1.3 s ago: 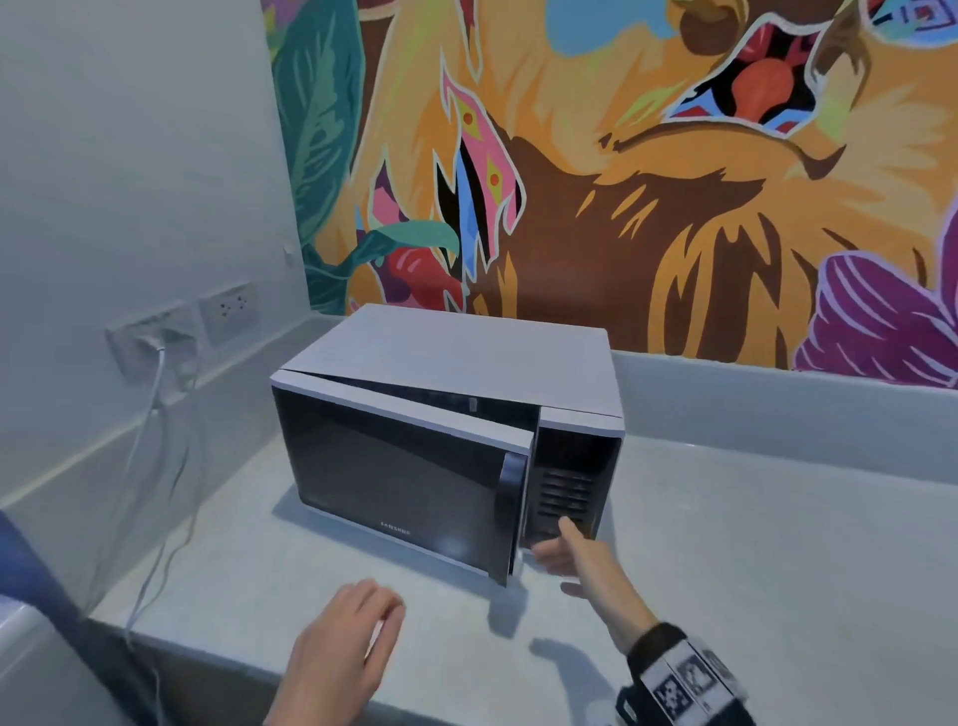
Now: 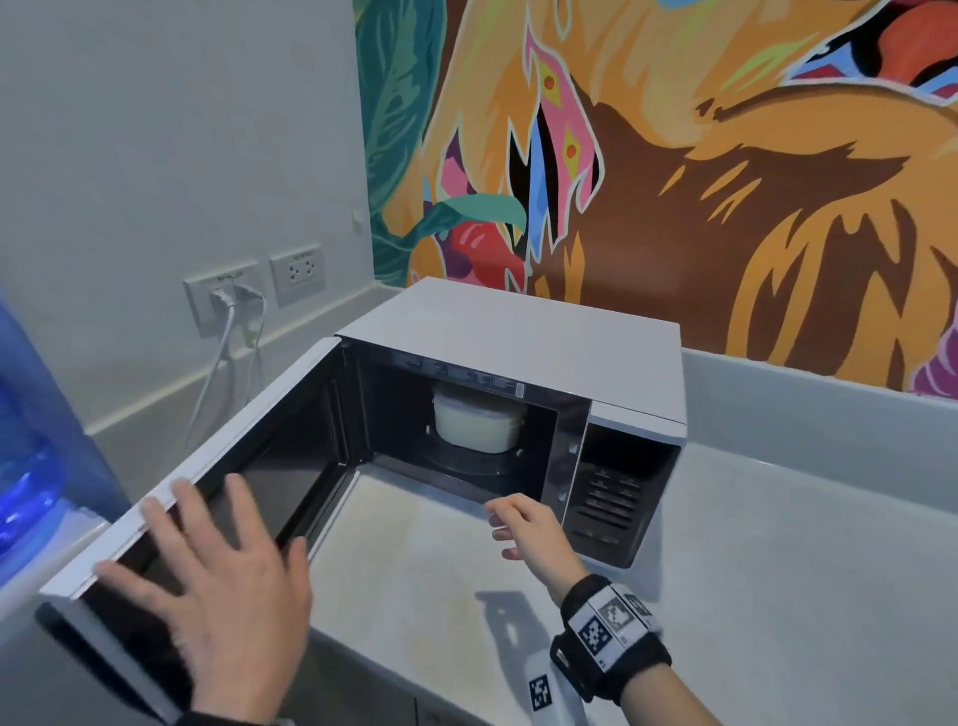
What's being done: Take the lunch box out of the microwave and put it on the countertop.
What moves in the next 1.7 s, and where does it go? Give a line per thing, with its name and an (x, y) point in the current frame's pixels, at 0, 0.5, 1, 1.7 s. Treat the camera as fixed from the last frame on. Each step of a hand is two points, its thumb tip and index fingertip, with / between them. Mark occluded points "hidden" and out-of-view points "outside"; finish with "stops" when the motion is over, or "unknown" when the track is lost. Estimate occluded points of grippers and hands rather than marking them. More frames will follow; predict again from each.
black microwave door: (232, 501) (282, 458) stops
translucent plastic lunch box: (477, 419) (485, 425) (469, 425) (678, 660)
left hand: (299, 543)/(241, 488) (456, 417)/(443, 407) (432, 410)/(434, 413) (646, 665)/(596, 593)
right hand: (497, 504)/(482, 515) (511, 439)/(509, 439) (506, 438)/(497, 428) (728, 686)/(725, 663)

